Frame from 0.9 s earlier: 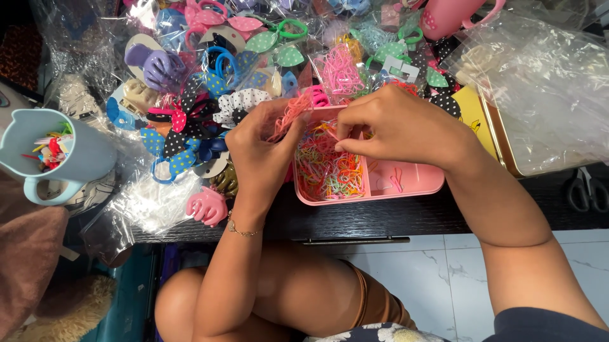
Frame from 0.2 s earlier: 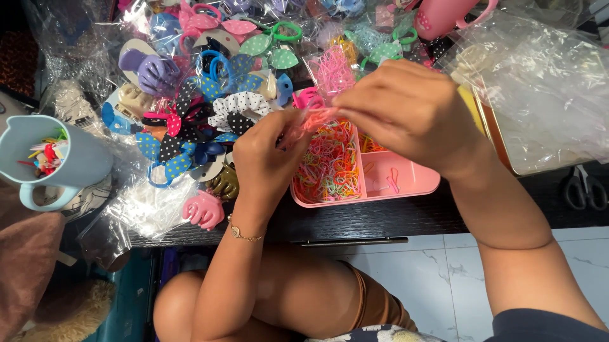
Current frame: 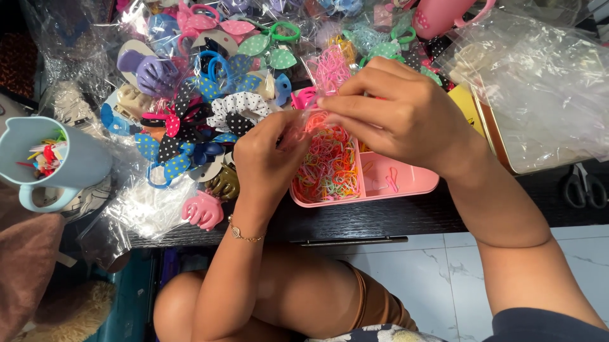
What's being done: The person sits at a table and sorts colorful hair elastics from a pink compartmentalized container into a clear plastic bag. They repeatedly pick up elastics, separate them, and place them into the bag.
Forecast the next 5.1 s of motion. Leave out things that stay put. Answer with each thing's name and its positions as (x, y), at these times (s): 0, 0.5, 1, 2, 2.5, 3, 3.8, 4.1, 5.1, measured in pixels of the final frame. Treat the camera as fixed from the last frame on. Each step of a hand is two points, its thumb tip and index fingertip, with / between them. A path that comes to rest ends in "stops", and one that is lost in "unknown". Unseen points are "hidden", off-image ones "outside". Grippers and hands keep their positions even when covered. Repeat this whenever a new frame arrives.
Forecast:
small clear plastic bag of coral-pink elastics: (306, 124) (302, 128) (289, 114) (293, 119) (283, 116) stops
left hand: (303, 134)/(299, 118) (306, 133)/(300, 119) (307, 118)/(291, 99) (305, 123)/(301, 112) (298, 116)/(287, 104) stops
right hand: (328, 114)/(323, 101) (336, 107)/(316, 108) (327, 148)/(321, 142) (326, 110)/(336, 91) (323, 175)/(316, 160) (331, 167)/(320, 160) (334, 160)/(339, 151) (345, 175)/(346, 168) (350, 177)/(352, 165)

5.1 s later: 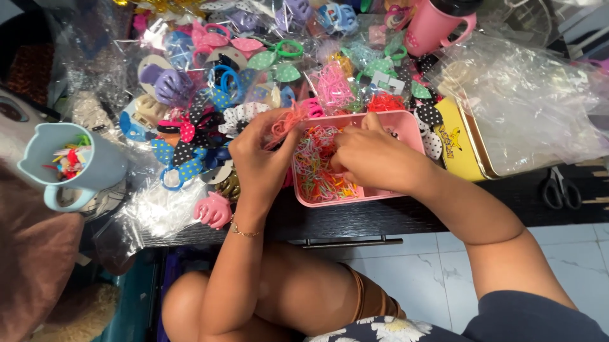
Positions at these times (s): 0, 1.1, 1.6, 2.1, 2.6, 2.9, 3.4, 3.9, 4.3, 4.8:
small clear plastic bag of coral-pink elastics: (286, 124) (309, 129) (311, 130) (313, 138) (313, 135) (293, 131) (343, 135) (351, 134) (348, 134) (344, 134)
left hand: (299, 123)/(290, 113) (304, 141)/(299, 125) (310, 139)/(303, 128) (309, 145)/(310, 126) (304, 144)/(310, 125) (308, 137)/(295, 113) (346, 146)/(333, 122) (328, 120)/(325, 132) (335, 112)/(330, 145) (332, 152)/(323, 149)
right hand: (347, 180)/(348, 168) (340, 115)/(335, 105) (327, 118)/(326, 107) (331, 133)/(325, 122) (328, 141)/(328, 130) (355, 130)/(358, 118) (345, 156)/(344, 145) (352, 152)/(363, 142) (349, 155)/(352, 121) (345, 150)/(352, 124)

